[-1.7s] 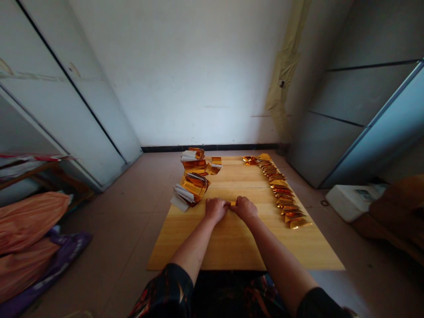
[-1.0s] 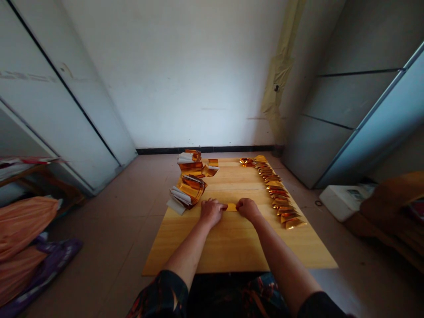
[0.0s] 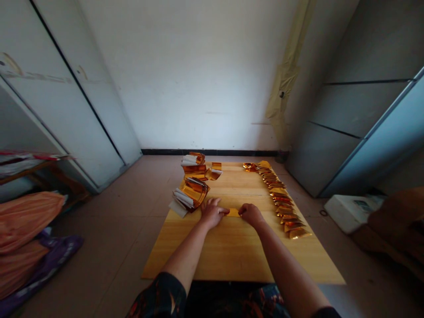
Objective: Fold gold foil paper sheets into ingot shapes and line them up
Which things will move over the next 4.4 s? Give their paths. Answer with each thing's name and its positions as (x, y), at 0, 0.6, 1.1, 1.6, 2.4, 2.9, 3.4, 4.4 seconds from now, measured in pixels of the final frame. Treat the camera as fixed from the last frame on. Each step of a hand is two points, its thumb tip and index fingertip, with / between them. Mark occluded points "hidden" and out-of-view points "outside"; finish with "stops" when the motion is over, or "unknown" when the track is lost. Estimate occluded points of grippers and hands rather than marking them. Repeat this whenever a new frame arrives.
gold foil paper ingot: (233, 212) (236, 212) (237, 213) (233, 211) (224, 215) (227, 213) (230, 213) (230, 208)
left hand: (224, 213)/(228, 211) (233, 211)/(235, 212) (233, 213)/(235, 216) (234, 219)/(236, 216) (223, 223)/(227, 220) (224, 218)/(227, 214) (226, 214)/(225, 217) (230, 211)/(225, 200)
right hand: (245, 216)/(239, 214) (241, 212)/(238, 213) (242, 214)/(239, 215) (237, 209)/(231, 209) (227, 213)/(227, 209) (232, 209)/(228, 209) (237, 218)/(231, 214) (236, 212)/(234, 214)

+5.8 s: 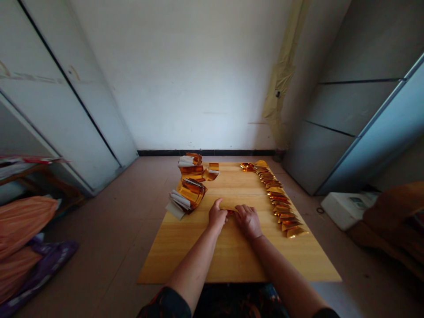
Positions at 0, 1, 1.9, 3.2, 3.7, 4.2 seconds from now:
gold foil paper ingot: (229, 209) (229, 208) (228, 207) (231, 198) (251, 173) (251, 170)
left hand: (226, 213)/(222, 199) (227, 212)/(227, 201) (226, 210)/(227, 204) (229, 204)/(222, 193) (223, 213)/(226, 205) (223, 214)/(226, 209)
right hand: (236, 211)/(235, 212) (238, 207)/(237, 211) (234, 208)/(235, 211) (243, 198)/(241, 200) (257, 174)/(257, 176) (256, 172)/(257, 173)

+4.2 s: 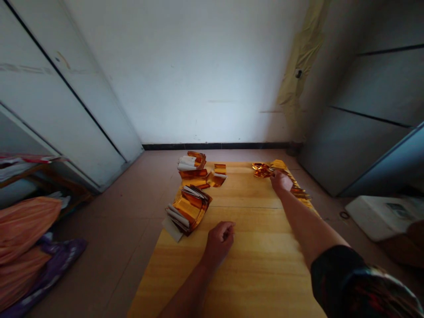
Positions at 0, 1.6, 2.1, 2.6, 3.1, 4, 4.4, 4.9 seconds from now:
white-backed gold foil sheet: hidden hidden hidden hidden (187, 223) (242, 229) (246, 248) (245, 249)
right hand: (272, 175)/(272, 176) (197, 219)/(198, 216) (194, 216)/(194, 217) (193, 223)/(193, 223) (220, 231)/(214, 231) (255, 226)/(249, 216) (251, 223)/(252, 206) (245, 222)/(242, 216)

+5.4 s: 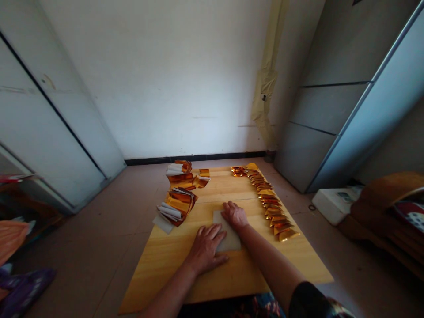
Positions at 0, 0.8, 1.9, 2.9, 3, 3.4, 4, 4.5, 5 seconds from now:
white-backed gold foil sheet: (226, 231) (226, 223) (222, 216) (221, 216) (221, 216) (224, 225) stops
left hand: (228, 259)/(227, 233) (226, 237)/(227, 231) (215, 222)/(220, 210) (216, 222)/(218, 217) (216, 224)/(219, 219) (217, 233)/(222, 227) stops
right hand: (224, 212)/(224, 209) (234, 242)/(229, 227) (230, 213)/(231, 203) (227, 213)/(230, 213) (227, 214)/(231, 214) (229, 224)/(234, 226) (230, 222)/(230, 216) (231, 221)/(231, 216) (227, 227)/(230, 212)

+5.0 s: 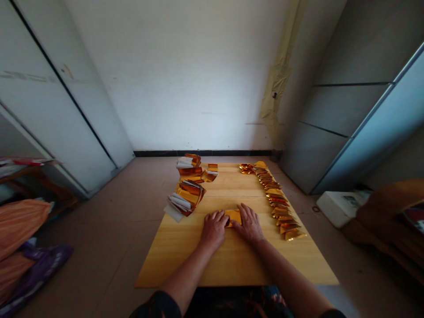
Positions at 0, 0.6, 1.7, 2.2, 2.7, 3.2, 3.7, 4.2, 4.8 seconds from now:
white-backed gold foil sheet: (233, 217) (236, 229) (234, 229) (232, 230) (234, 228) (232, 225) (233, 223) (230, 229) (234, 227)
left hand: (223, 225)/(230, 220) (225, 237)/(232, 229) (221, 239)/(228, 229) (222, 238)/(229, 228) (229, 232)/(231, 225) (225, 228)/(229, 221) (224, 225)/(229, 215) (220, 225)/(224, 214) (232, 236)/(233, 230)
right hand: (234, 220)/(237, 206) (235, 236)/(240, 216) (240, 235)/(240, 230) (243, 231)/(240, 229) (239, 228)/(240, 226) (240, 222)/(239, 220) (239, 223)/(241, 223) stops

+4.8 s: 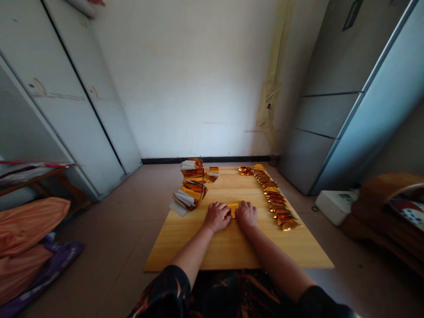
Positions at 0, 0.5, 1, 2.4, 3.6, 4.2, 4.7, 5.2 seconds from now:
left hand: (230, 216)/(232, 212) (232, 220)/(233, 213) (231, 219)/(233, 213) (227, 213)/(228, 214) (224, 210)/(226, 212) stops
right hand: (239, 208)/(238, 209) (239, 210)/(240, 206) (240, 219)/(236, 212) (238, 214)/(237, 217) (236, 208)/(237, 208) (229, 212)/(236, 211) (241, 212)/(237, 208) (232, 213)/(228, 208)

